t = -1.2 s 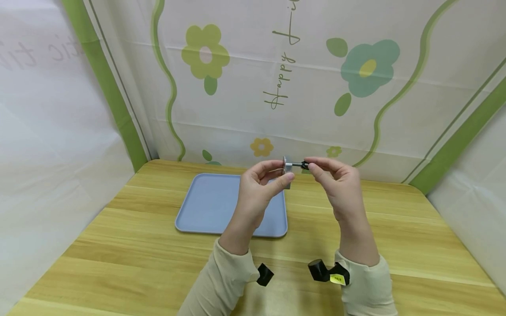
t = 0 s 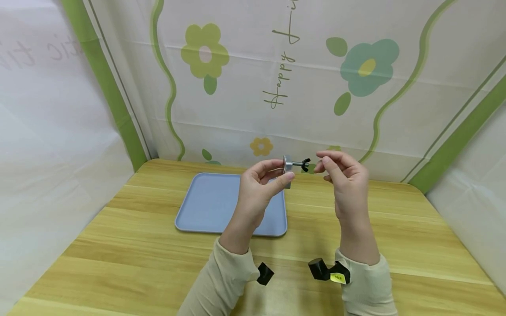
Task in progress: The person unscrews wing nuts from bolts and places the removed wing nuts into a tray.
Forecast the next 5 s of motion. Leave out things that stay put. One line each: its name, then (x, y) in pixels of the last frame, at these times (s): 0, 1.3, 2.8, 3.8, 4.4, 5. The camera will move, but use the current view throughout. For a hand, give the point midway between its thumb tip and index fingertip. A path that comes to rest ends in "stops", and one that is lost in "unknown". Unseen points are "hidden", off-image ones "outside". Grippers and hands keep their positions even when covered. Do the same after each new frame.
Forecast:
right hand: (321, 156) (308, 162) (320, 157) (308, 162) (308, 163) (318, 157)

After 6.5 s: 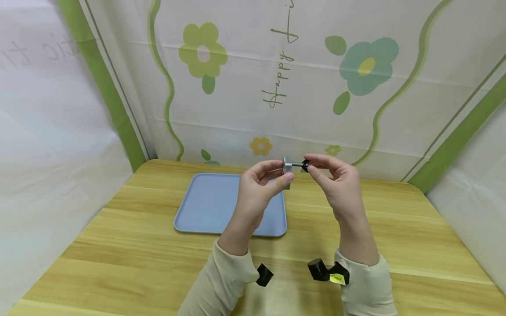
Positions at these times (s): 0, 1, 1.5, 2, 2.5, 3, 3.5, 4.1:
right hand: (308, 162) (320, 156) (313, 160) (308, 161) (308, 162) (312, 160) (320, 157) (311, 161)

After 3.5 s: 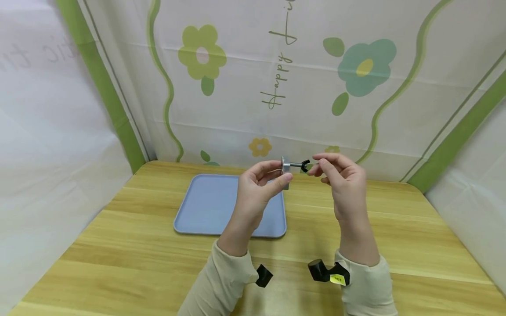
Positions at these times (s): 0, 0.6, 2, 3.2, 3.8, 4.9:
right hand: (318, 158) (310, 162) (321, 157) (308, 164) stops

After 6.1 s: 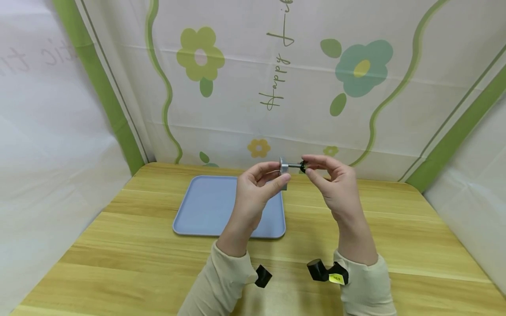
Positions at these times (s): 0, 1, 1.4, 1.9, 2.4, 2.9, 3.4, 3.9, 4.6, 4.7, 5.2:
right hand: (306, 164) (316, 159) (312, 161) (306, 164) (307, 164) (314, 159) (317, 159) (310, 163) (306, 164) stops

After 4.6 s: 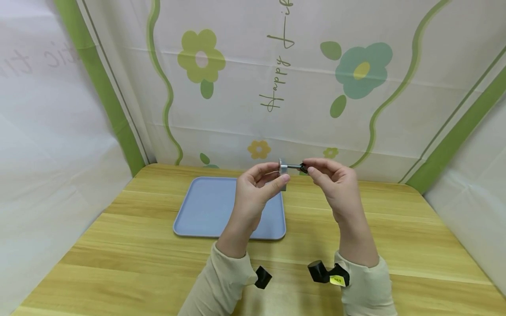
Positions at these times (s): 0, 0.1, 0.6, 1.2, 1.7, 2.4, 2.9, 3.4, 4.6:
right hand: (306, 165) (306, 166) (306, 165) (318, 159) (311, 162) (306, 165) (304, 166) (310, 162) (306, 165)

